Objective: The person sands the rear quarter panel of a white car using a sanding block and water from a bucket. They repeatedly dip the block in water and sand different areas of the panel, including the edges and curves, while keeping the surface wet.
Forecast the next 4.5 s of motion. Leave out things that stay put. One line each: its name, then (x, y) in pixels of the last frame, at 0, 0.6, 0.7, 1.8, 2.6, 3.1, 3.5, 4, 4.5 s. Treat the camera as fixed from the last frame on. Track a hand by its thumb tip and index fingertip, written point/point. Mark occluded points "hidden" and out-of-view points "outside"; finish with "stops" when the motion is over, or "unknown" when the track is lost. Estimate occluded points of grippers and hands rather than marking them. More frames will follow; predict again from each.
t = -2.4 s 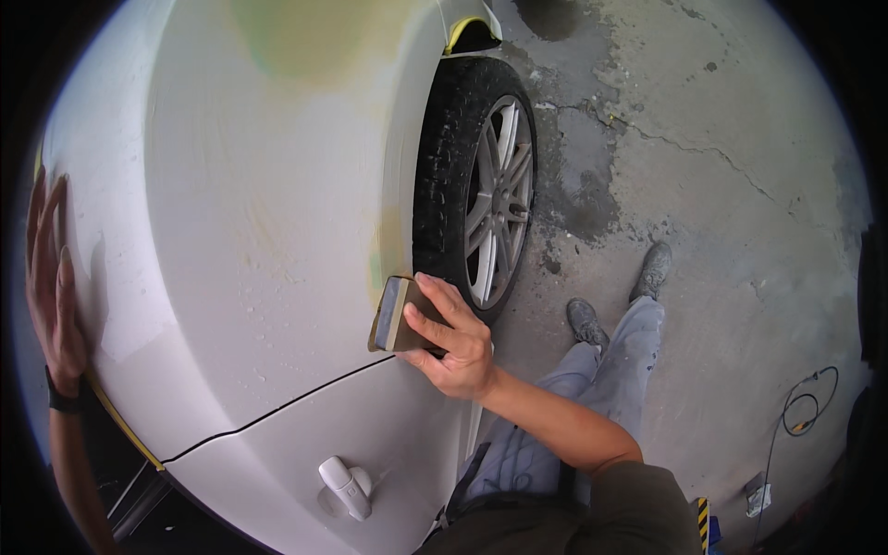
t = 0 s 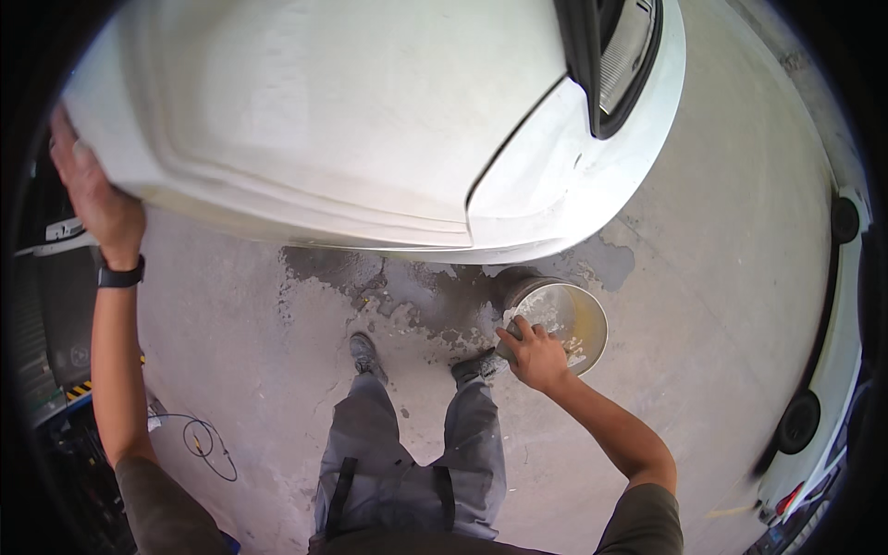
sanding block wrapped in dark sandpaper: (511, 340) (153, 323) (143, 310) (149, 179) (158, 201) (156, 188) (160, 202) (148, 180) (157, 185)
right hand: (516, 361)/(501, 329) (110, 252)/(147, 269) (114, 241)/(142, 262) (80, 115)/(84, 103) stops

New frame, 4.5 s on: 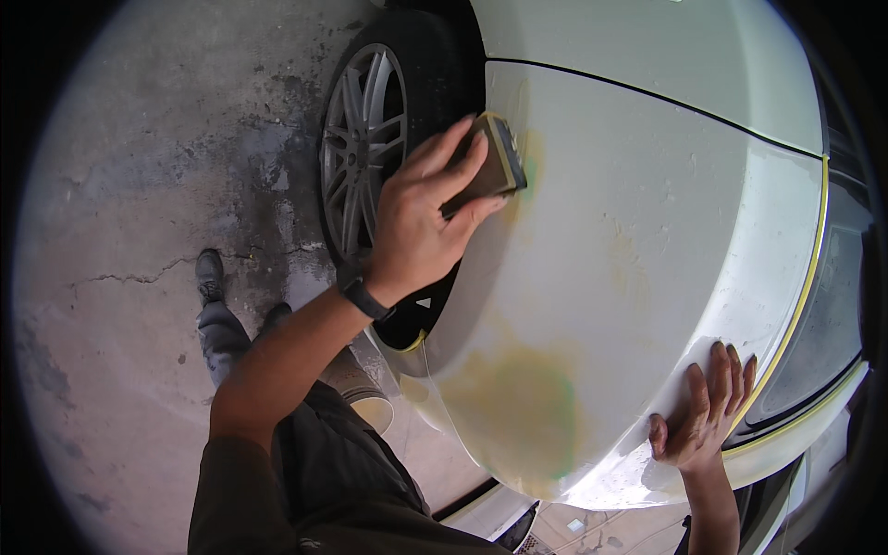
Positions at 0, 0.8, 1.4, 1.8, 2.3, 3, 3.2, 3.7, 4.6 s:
sanding block wrapped in dark sandpaper: (488, 161) (514, 185) (509, 218) (516, 118) (509, 95) (524, 181) (508, 138) (521, 173) (485, 239)
left hand: (492, 213)/(484, 149) (510, 224)/(524, 152) (508, 229)/(526, 164) (521, 190)/(514, 125) (527, 164)/(504, 108) (517, 242)/(543, 182) (504, 220)/(516, 151) (519, 211)/(533, 143) (499, 244)/(495, 186)

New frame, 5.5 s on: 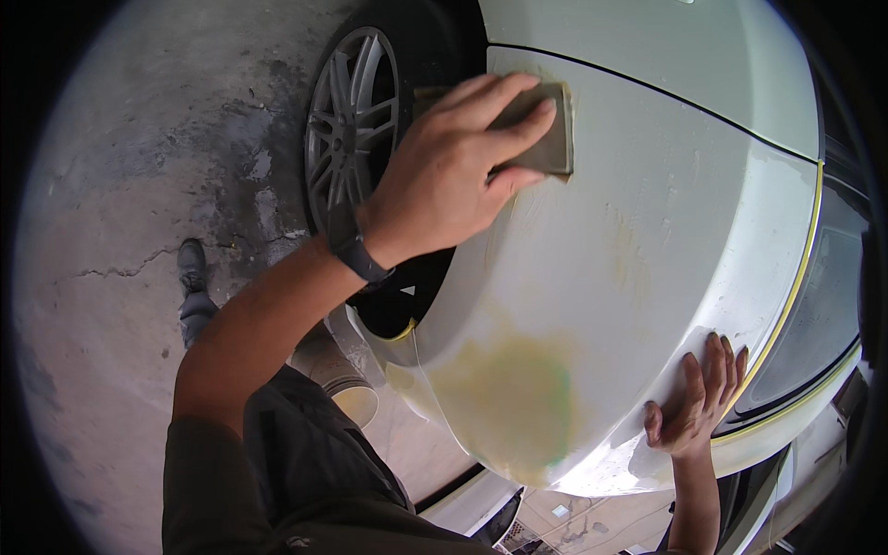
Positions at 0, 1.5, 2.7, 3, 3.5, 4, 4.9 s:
sanding block wrapped in dark sandpaper: (527, 132) (499, 125) (338, 452) (376, 497) (406, 515) (410, 500) (307, 376)
left hand: (521, 198)/(554, 133) (502, 199)/(500, 126) (336, 415)/(348, 412) (391, 491)/(378, 480) (399, 529)/(424, 516) (417, 505)/(417, 479) (332, 413)/(338, 389)
right hand: (653, 401)/(691, 352) (650, 407)/(686, 358) (397, 453)/(399, 425) (405, 494)/(400, 479) (421, 512)/(424, 495) (421, 510)/(420, 485) (318, 368)/(319, 359)

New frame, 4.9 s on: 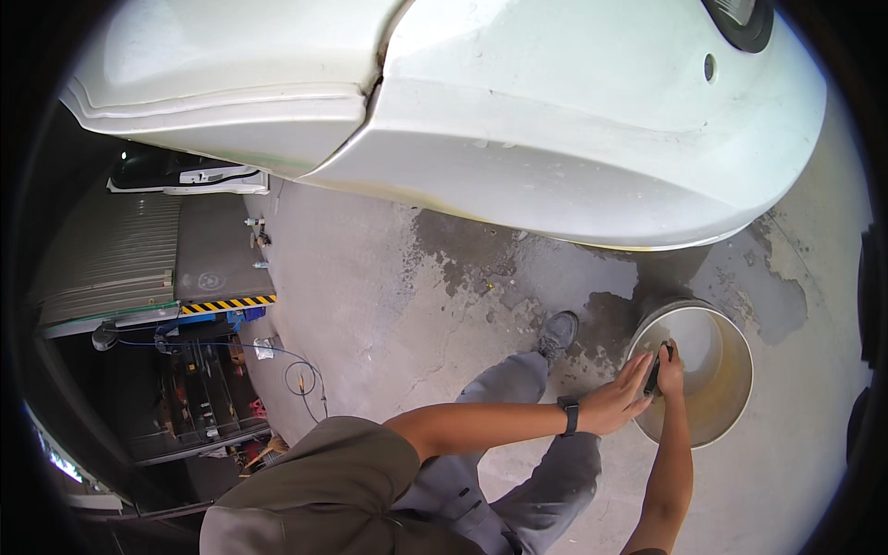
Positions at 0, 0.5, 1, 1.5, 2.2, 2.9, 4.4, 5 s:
sanding block wrapped in dark sandpaper: (659, 369) (677, 364) hidden hidden hidden hidden hidden hidden
left hand: (646, 396)/(643, 348) (483, 398)/(491, 361) unknown
right hand: (663, 347)/(671, 337) (667, 375)/(661, 351) unknown

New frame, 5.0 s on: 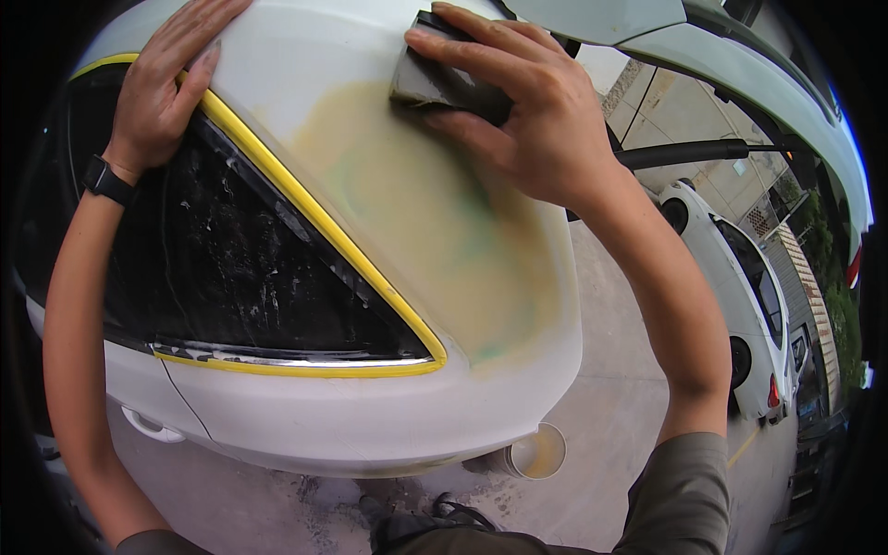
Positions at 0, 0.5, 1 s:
sanding block wrapped in dark sandpaper: (451, 74) (505, 218) (440, 77)
right hand: (457, 133)/(427, 62) (508, 233)/(465, 207) (452, 124)/(390, 68)

